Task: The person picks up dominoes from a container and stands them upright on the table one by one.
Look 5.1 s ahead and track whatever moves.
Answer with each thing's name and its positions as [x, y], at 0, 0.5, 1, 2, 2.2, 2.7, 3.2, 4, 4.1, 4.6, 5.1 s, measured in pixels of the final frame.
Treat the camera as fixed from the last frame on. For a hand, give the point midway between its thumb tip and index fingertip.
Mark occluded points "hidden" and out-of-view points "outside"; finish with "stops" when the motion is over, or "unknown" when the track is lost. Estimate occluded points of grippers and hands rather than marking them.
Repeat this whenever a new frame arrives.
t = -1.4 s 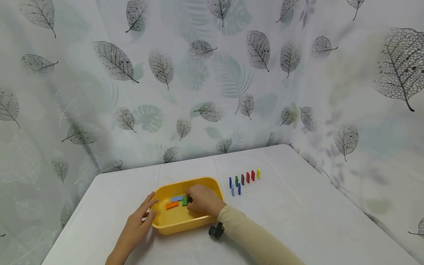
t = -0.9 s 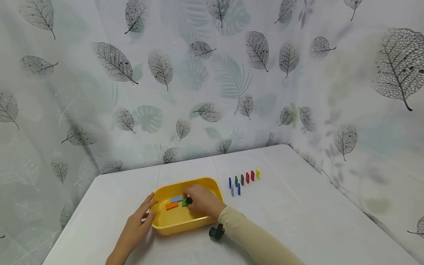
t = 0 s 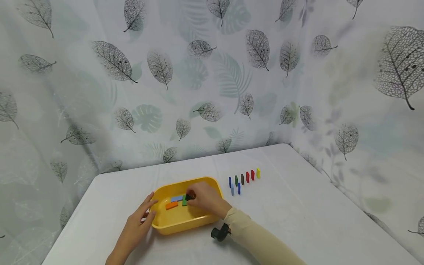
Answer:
black domino: [188, 197] [192, 194] [201, 188] [225, 172] [229, 171] [239, 170] [242, 171] [245, 178] [245, 179] [244, 184] [244, 186]
right hand: [188, 201] [192, 197] [200, 191] [224, 175] [229, 174] [240, 173] [243, 174] [246, 179] [246, 180] [246, 183] [246, 185]

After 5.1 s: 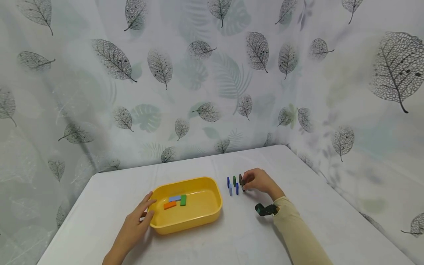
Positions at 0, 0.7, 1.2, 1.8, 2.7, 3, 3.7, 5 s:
right hand: [245, 185] [244, 186] [245, 181] [236, 177] [203, 190] [194, 194] [186, 200] [187, 207]

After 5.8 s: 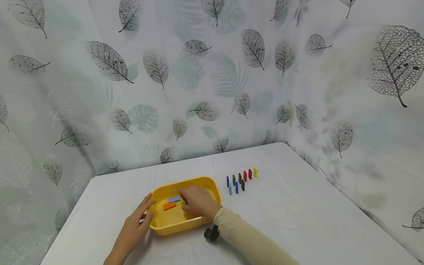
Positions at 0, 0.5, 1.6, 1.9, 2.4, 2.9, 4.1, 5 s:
green domino: [184, 200] [186, 198] [190, 191] [197, 185] [201, 180] [205, 175] [219, 168] [231, 166]
right hand: [185, 203] [185, 202] [190, 194] [196, 188] [201, 183] [206, 178] [220, 170] [232, 168]

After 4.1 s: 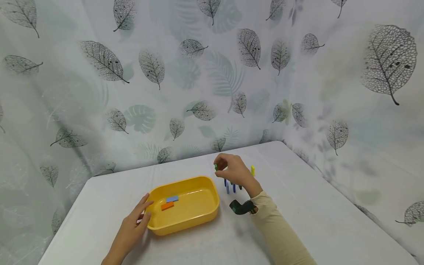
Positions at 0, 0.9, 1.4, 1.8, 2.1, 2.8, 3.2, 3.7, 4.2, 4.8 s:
green domino: [216, 167] [228, 165] [234, 165] [239, 166] [241, 167] [245, 172] [246, 176] [246, 179] stops
right hand: [217, 169] [229, 167] [235, 167] [240, 168] [242, 169] [247, 174] [247, 177] [247, 180] stops

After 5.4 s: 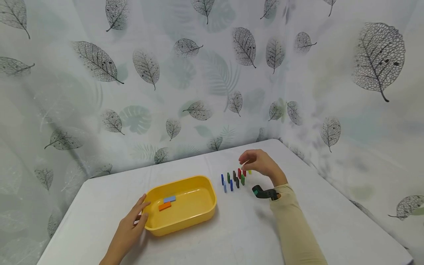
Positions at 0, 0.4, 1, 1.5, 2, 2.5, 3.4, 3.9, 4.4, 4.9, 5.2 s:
light blue domino: [169, 199] [169, 199] [169, 199] [169, 199] [169, 199] [171, 201] [171, 201] [172, 201] [172, 200] [175, 197] [178, 194]
right hand: [242, 165] [224, 163] [191, 178] [175, 194] [171, 200] [174, 205] [172, 205] [173, 205] [174, 205] [176, 202] [179, 198]

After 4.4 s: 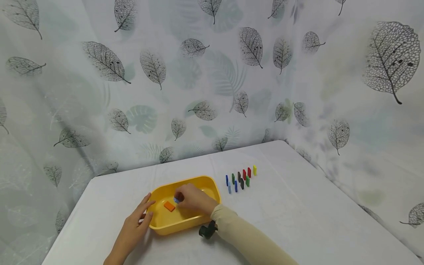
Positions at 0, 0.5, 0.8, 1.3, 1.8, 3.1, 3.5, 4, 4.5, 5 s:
light blue domino: [177, 199] [179, 197] [183, 194] [190, 188] [199, 182] [223, 167] [231, 164] [240, 163] [247, 164] [252, 168]
right hand: [178, 204] [180, 202] [184, 198] [190, 192] [200, 186] [224, 170] [232, 168] [241, 166] [249, 166] [253, 169]

